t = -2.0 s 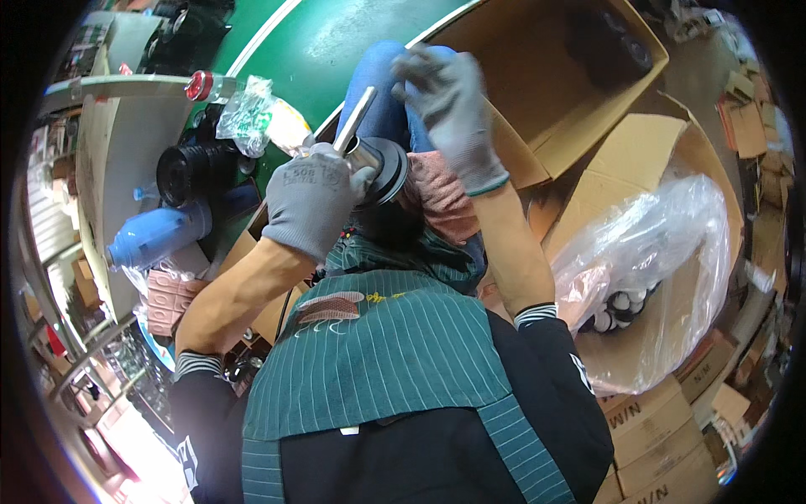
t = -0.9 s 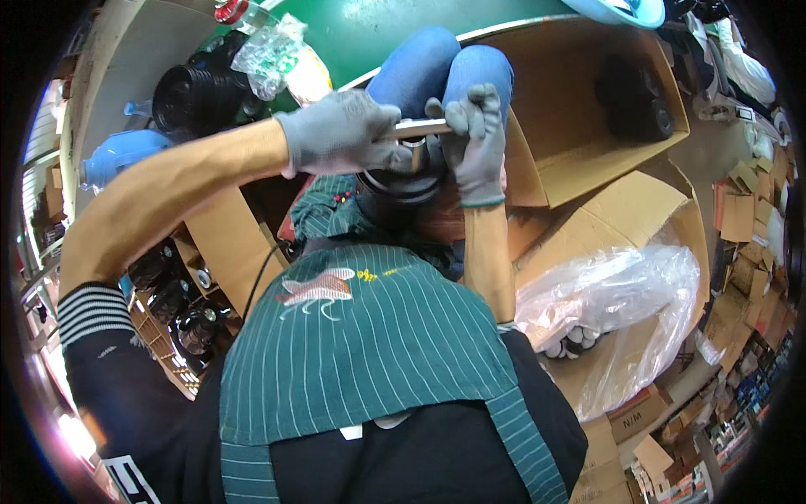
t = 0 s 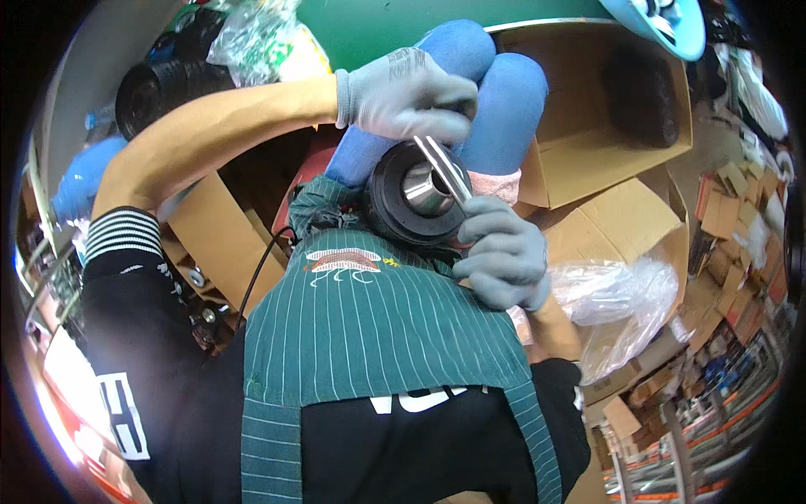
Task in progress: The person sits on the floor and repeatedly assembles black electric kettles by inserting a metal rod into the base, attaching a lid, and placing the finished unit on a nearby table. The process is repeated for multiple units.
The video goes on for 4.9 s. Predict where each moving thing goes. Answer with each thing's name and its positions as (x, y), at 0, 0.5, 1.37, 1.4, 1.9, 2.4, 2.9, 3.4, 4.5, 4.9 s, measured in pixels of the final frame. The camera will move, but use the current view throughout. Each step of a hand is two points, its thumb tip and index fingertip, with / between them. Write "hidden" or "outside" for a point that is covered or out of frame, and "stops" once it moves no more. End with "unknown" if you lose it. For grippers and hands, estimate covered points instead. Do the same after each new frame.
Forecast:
metal T-handle wrench: (440, 173) (458, 184) (481, 140) (481, 146) (463, 159) (432, 134) (422, 142) (425, 159) outside outside
black kettle: (413, 202) (413, 202) (413, 202) (413, 202) (413, 202) (413, 202) (413, 202) (413, 202) (442, 187) (476, 61)
left hand: (460, 139)/(453, 118) (517, 135)/(476, 139) (525, 104)/(492, 104) (503, 91)/(466, 95) (455, 167)/(455, 127) (437, 194)/(420, 152) (425, 172)/(423, 143) (405, 180)/(440, 130) (344, 28)/(343, 1) (408, 155)/(357, 73)
right hand: (463, 282)/(468, 269) (443, 313)/(480, 290) (461, 281)/(466, 271) (496, 265)/(489, 258) (580, 198)/(511, 211) (514, 61)/(460, 65) (529, 100)/(511, 126) (531, 210)/(499, 216) (418, 245)/(479, 170) (602, 111)/(545, 62)

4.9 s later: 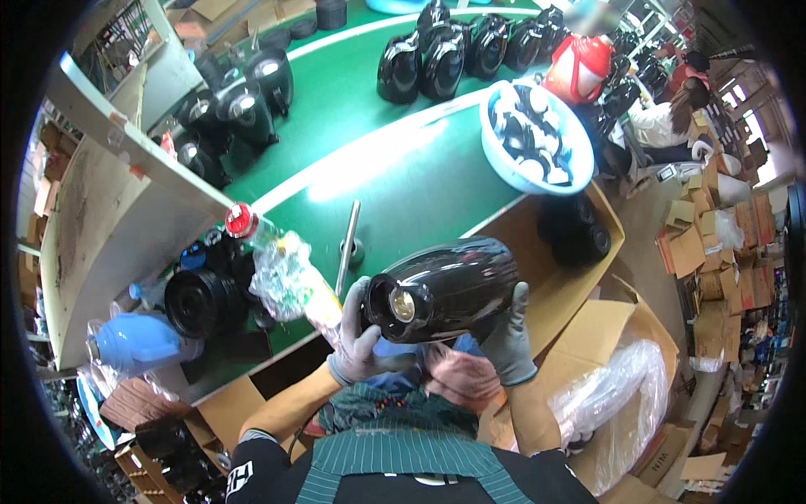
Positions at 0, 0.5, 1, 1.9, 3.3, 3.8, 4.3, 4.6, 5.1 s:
black kettle: (441, 290) (352, 115) (369, 85) stops
stack of black round bases: (563, 217) (563, 217) (563, 217) (563, 217) hidden hidden (561, 284) (514, 268) (441, 122)
black round base: hidden hidden hidden hidden hidden hidden hidden (520, 280) (436, 102)
left hand: (413, 362)/(380, 321) (340, 127)/(328, 104) (421, 133)/(432, 108) (496, 269)/(497, 258) (559, 218)/(563, 193) (563, 275)/(574, 255) (569, 283)/(588, 268) (542, 262)/(495, 211) (439, 84)/(436, 81)
right hand: (526, 288)/(483, 270) (556, 291)/(529, 275) (527, 293)/(513, 297) (555, 275)/(543, 279) (561, 231)/(556, 221) (540, 304)/(526, 296) (549, 301)/(528, 288) (526, 253)/(498, 240) (471, 143)/(444, 134)

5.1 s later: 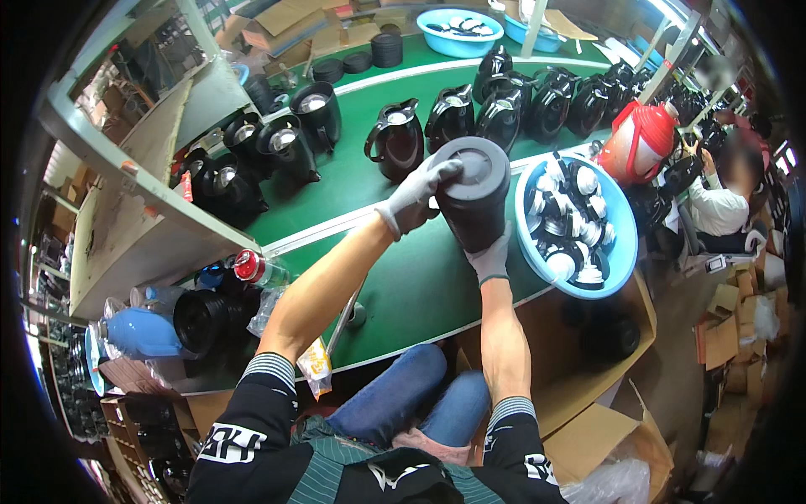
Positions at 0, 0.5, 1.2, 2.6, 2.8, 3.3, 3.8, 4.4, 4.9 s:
black kettle: (316, 116) (316, 116) (316, 116) (339, 88) (333, 72) (325, 113) (345, 415) (374, 452) (350, 371)
stack of black round bases: (472, 195) (488, 202) (495, 197) (497, 211) stops
black round base: (471, 170) (487, 168) (507, 171) (542, 204) (546, 209) (468, 289) (445, 285) stops
left hand: (461, 162)/(465, 152) (477, 160)/(472, 158) (500, 157)/(497, 163) (330, 95)/(330, 78) (321, 80)/(319, 61) (277, 142)/(285, 121) (295, 379)/(308, 383) (323, 436)/(323, 422) (321, 368)/(330, 346)
right hand: (507, 217)/(481, 202) (508, 243)/(519, 246) (513, 237)/(521, 228) (518, 233)/(558, 215) (509, 227)/(559, 225) (458, 326)/(487, 291) (414, 411)/(439, 367) (427, 460)/(442, 432) (427, 352)/(426, 356)

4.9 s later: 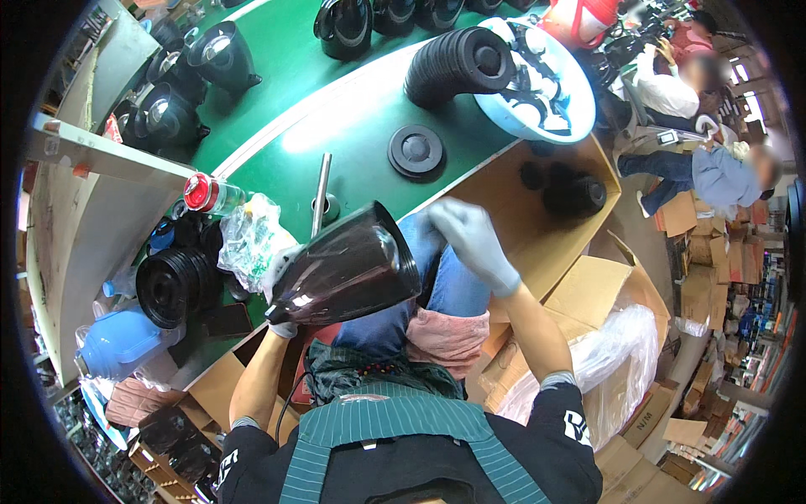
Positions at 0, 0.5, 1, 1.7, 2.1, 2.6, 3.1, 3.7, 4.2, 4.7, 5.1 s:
black kettle: (345, 268) (339, 264) (387, 311) (417, 343) (417, 338) (444, 344) (439, 332) (454, 341) (469, 328) (417, 335) (418, 335)
black round base: (414, 151) (433, 166) (453, 319) (477, 325) (469, 324) (514, 348) (523, 376) (506, 350) (517, 306) (424, 321) (423, 326)
left hand: (311, 279)/(311, 253) (336, 289)/(342, 261) (363, 332)/(383, 287) (361, 330)/(373, 303) (369, 324)/(379, 301) (372, 298)/(377, 270) (367, 272)/(378, 264) (432, 330)/(446, 292) (420, 336)/(437, 303) (319, 227)/(292, 193) (308, 215)/(305, 189)
right hand: (428, 214)/(423, 222) (421, 195)/(450, 139) (431, 376)/(454, 290) (483, 300)/(453, 277) (473, 319)/(465, 289) (524, 360)/(522, 295) (519, 396)/(548, 323) (517, 357)/(515, 312) (525, 302)/(509, 276) (406, 336)/(411, 302) (414, 326)/(422, 284)

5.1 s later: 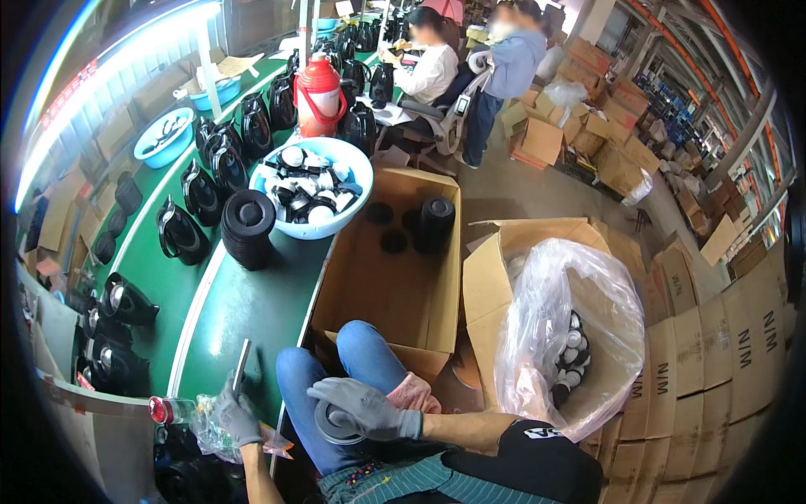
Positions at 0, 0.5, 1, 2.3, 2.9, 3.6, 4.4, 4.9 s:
metal T-handle wrench: (239, 375) (323, 418) (325, 413) (339, 433) (318, 426) (286, 411) (233, 367) (207, 352)
black kettle: (349, 426) (357, 442) (357, 442) (357, 442) (357, 442) (357, 442) (355, 425) (259, 359)
black round base: (341, 417) (349, 436) (349, 436) (349, 436) (349, 436) (349, 436) (342, 410) (285, 316)
left hand: (240, 398)/(226, 381) (304, 438)/(298, 414) (360, 439)/(316, 429) (295, 435)/(322, 434) (313, 387)/(323, 412) (275, 361)/(279, 351) (245, 380)/(247, 377) (276, 405)/(243, 394)
right hand: (330, 421)/(313, 391) (397, 360)/(357, 347) (293, 359)/(272, 369) (365, 367)/(366, 392) (397, 466)/(401, 450) (363, 462)/(323, 435) (364, 440)/(348, 393) (317, 315)/(287, 332)

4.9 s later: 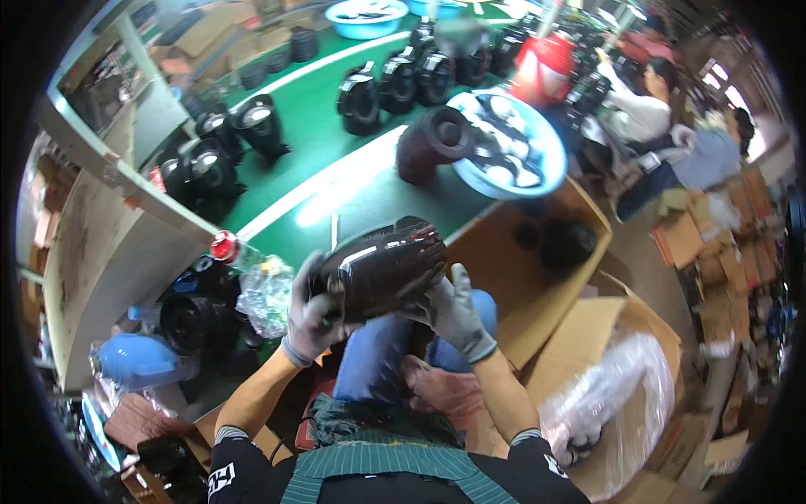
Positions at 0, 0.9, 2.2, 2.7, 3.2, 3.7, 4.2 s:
black kettle: (375, 271) (323, 124) stops
black kettle: (261, 126) (252, 140) (353, 301) (329, 290) (367, 312) (396, 339) (417, 355)
black round base: (450, 132) (450, 132) (450, 132) (446, 127) (414, 303) (460, 344) (477, 344)
left hand: (359, 321)/(338, 294) (250, 160)/(248, 146) (323, 308)/(327, 289) (322, 318)/(330, 308) (338, 304)/(344, 292) (346, 314)/(353, 302) (372, 323)/(370, 310)
right hand: (458, 266)/(413, 261) (437, 272)/(406, 278) (396, 348)/(395, 328) (418, 152)/(453, 107) (398, 375)/(404, 278) (429, 398)/(457, 311) (458, 363)/(477, 290)

